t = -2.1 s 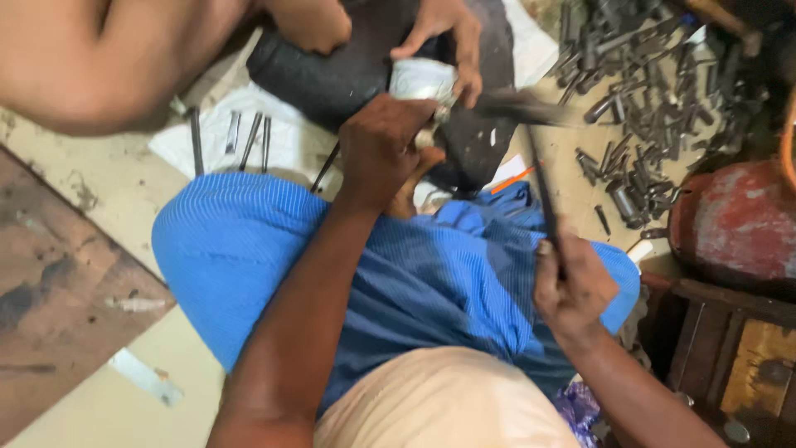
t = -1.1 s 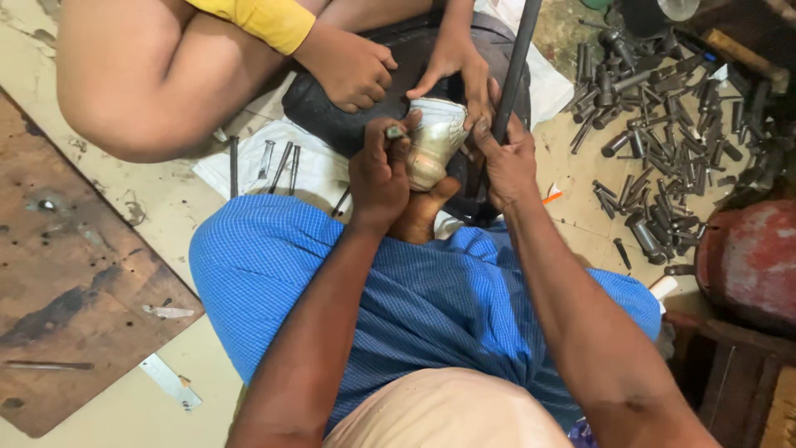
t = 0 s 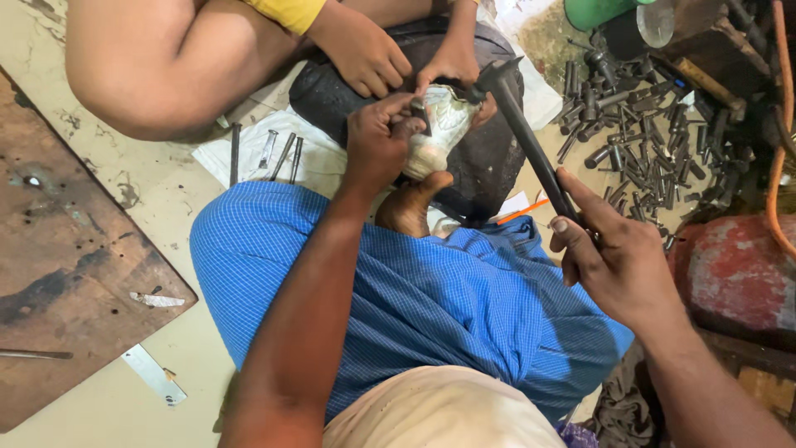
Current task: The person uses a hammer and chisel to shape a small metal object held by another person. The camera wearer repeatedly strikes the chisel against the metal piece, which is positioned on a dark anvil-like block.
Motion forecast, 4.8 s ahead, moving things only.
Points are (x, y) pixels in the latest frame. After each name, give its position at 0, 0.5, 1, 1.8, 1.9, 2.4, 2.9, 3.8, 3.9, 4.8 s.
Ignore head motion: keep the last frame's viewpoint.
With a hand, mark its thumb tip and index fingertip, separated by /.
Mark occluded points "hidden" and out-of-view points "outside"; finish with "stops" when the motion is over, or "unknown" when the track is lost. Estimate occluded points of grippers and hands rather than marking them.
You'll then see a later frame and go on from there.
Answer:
dark-handled metal hammer: (527, 142) (496, 139) (600, 134) (490, 155) (539, 152) (476, 192) (578, 220) (493, 210) (533, 212) (487, 59)
small steel chisel: (414, 109) (419, 118) (429, 121) (432, 122) (434, 121) (436, 131) (446, 132) (450, 140) (450, 134) (375, 102)
left hand: (420, 117)/(424, 103) (421, 118)/(427, 103) (426, 127)/(429, 111) (438, 126)/(433, 117) (438, 126)/(431, 118) (427, 131)/(438, 116) (429, 142)/(444, 127) (449, 172)/(455, 134) (447, 158)/(443, 121) (386, 108)/(377, 97)
right hand: (562, 225)/(564, 177) (563, 241)/(555, 190) (604, 247)/(631, 199) (536, 270)/(540, 216) (553, 252)/(576, 215) (518, 279)/(525, 235) (558, 267)/(586, 240) (507, 271)/(524, 244) (527, 264)/(546, 239) (433, 131)/(451, 123)

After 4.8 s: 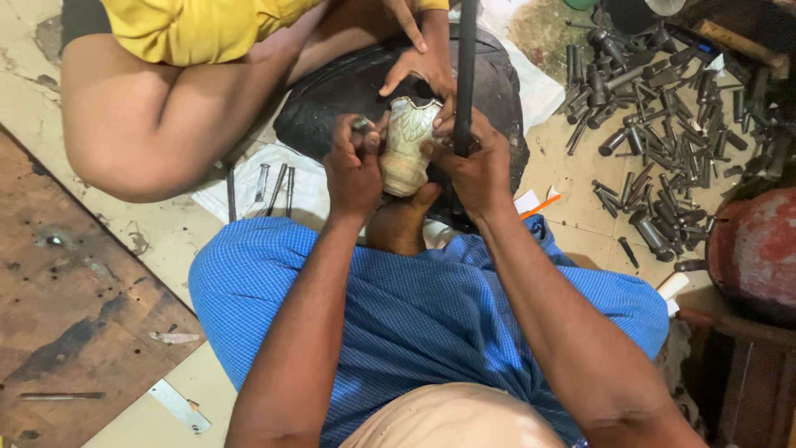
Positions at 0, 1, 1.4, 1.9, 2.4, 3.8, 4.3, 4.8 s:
dark-handled metal hammer: (466, 68) (509, 127) (526, 76) (668, 61) (431, 144) (441, 152) (505, 134) (469, 162)
small steel chisel: (362, 127) (377, 117) (396, 122) (398, 123) (395, 127) (387, 131) (401, 126) (404, 132)
left hand: (374, 131)/(364, 121) (384, 123)/(384, 112) (402, 132)/(402, 121) (401, 133)/(402, 122) (397, 130)/(406, 125) (389, 139)/(403, 133) (396, 137)/(402, 123) (406, 135)/(406, 120)
right hand: (423, 147)/(439, 137) (539, 215)/(540, 174) (586, 213)/(588, 138) (584, 227)/(553, 183) (540, 213)/(486, 143) (564, 249)/(517, 185) (577, 232)/(575, 190) (552, 267)/(540, 216)

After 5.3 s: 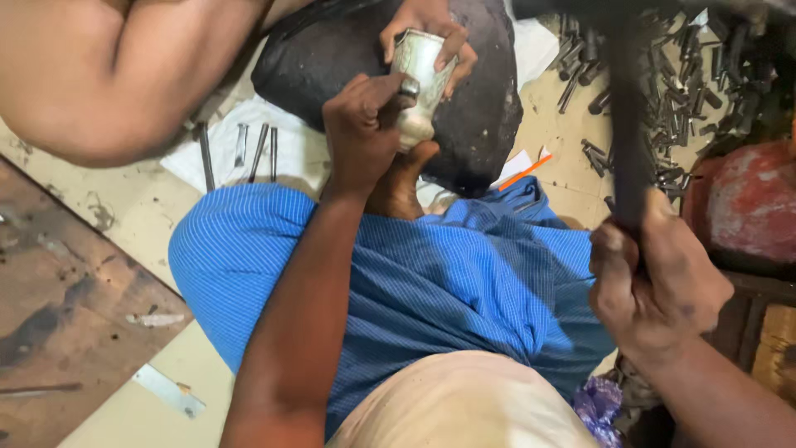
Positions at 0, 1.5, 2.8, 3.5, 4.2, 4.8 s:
dark-handled metal hammer: (631, 124) (569, 158) (480, 9) (535, 87) (660, 26) (584, 81)
small steel chisel: (408, 90) (429, 106) (362, 75) (388, 73) (401, 85) (406, 78)
engraved silver cup: (418, 87) (418, 87) (400, 98) (411, 81) stops
left hand: (399, 110)/(402, 86) (420, 156)/(420, 113) (365, 77)/(360, 66) (394, 89)/(395, 67) (401, 98)/(402, 74) (402, 97)/(400, 75)
right hand: (614, 220)/(638, 193) (557, 237)/(579, 210) (434, 92)/(441, 60) (559, 185)/(563, 122) (598, 163)/(612, 89) (571, 199)/(585, 160)

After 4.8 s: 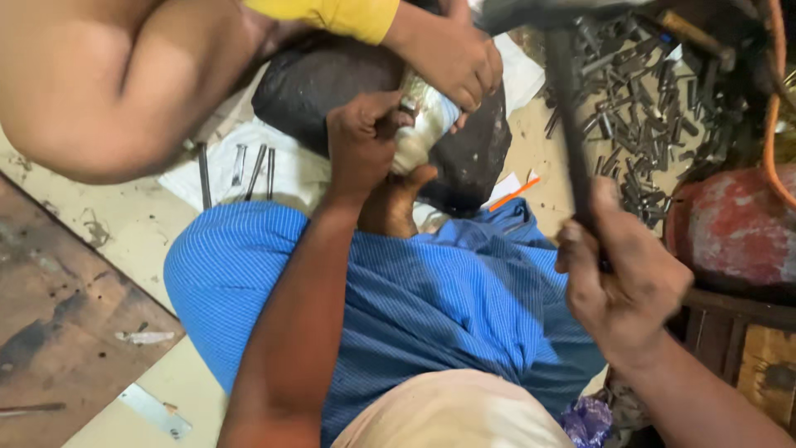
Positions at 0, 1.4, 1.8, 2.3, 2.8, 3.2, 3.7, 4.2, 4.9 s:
dark-handled metal hammer: (570, 118) (481, 167) (561, 152) (489, 172) (489, 182) (527, 162) (509, 175) (514, 129) (511, 49)
small steel chisel: (405, 109) (414, 122) (419, 119) (420, 133) (419, 126) (423, 130) (425, 133) (349, 89) (367, 92)
left hand: (401, 126)/(400, 106) (406, 121)/(419, 108) (398, 133)/(416, 115) (403, 132)/(422, 116) (404, 146)/(417, 119) (412, 147)/(422, 116) (407, 133)/(424, 107) (352, 96)/(350, 81) (370, 108)/(377, 97)
right hand: (559, 225)/(571, 189) (521, 245)/(531, 213) (541, 237)/(557, 209) (519, 243)/(533, 219) (526, 237)/(541, 213) (530, 237)/(545, 211) (519, 236)/(532, 212) (535, 214)/(546, 170) (527, 127)/(514, 58)

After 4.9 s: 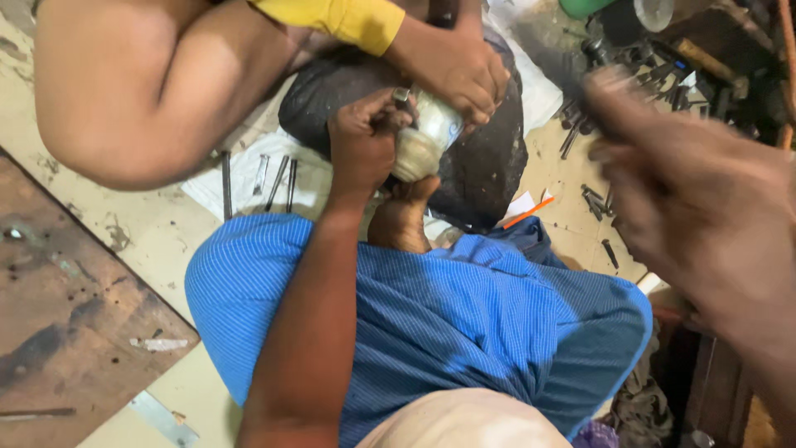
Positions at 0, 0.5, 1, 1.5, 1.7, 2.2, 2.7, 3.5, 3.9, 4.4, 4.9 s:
dark-handled metal hammer: (566, 68) (485, 144) (665, 163) (541, 176) (500, 182) (589, 214) (595, 199) (498, 231) (500, 235) (504, 233) (546, 187)
small steel chisel: (402, 100) (421, 115) (437, 115) (441, 124) (440, 132) (451, 131) (461, 124) (352, 102) (306, 93) (365, 102) (388, 90)
left hand: (404, 115)/(411, 104) (415, 120)/(428, 94) (425, 127)/(435, 107) (420, 131)/(441, 113) (425, 132)/(443, 114) (426, 147)/(445, 125) (424, 150)/(456, 123) (358, 107)/(356, 97) (321, 93)/(316, 88) (382, 116)/(378, 100) (399, 105)/(397, 91)
right hand: (575, 146)/(569, 78) (563, 224)/(557, 176) (589, 241)/(612, 206) (552, 248)/(567, 223) (538, 259)/(546, 229) (554, 258)/(561, 244) (535, 255)/(551, 233) (492, 271)/(496, 242) (491, 276)/(496, 247) (510, 265)/(499, 245) (552, 281)/(562, 234)

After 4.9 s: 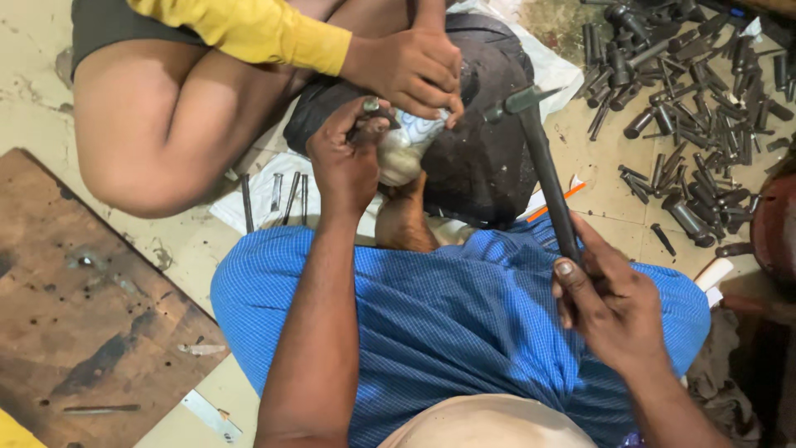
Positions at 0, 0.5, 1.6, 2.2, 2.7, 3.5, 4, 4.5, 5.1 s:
dark-handled metal hammer: (546, 174) (555, 142) (490, 156) (476, 182) (668, 204) (572, 172) (584, 120) (454, 164) (495, 173)
small steel chisel: (372, 107) (388, 114) (401, 129) (411, 136) (424, 133) (368, 106) (386, 119) (389, 130) (410, 140)
left hand: (385, 119)/(381, 107) (389, 120)/(394, 110) (404, 128)/(407, 120) (411, 139)/(413, 122) (407, 154)/(414, 138) (372, 121)/(372, 112) (381, 122)/(384, 112) (391, 138)/(391, 121) (395, 143)/(403, 126)
right hand: (563, 269)/(571, 220) (593, 247)/(603, 192) (540, 245)/(539, 205) (542, 259)/(537, 237) (563, 267)/(583, 235) (544, 261)/(566, 224) (583, 230)/(611, 169) (532, 246)/(527, 198) (525, 235)/(529, 198)

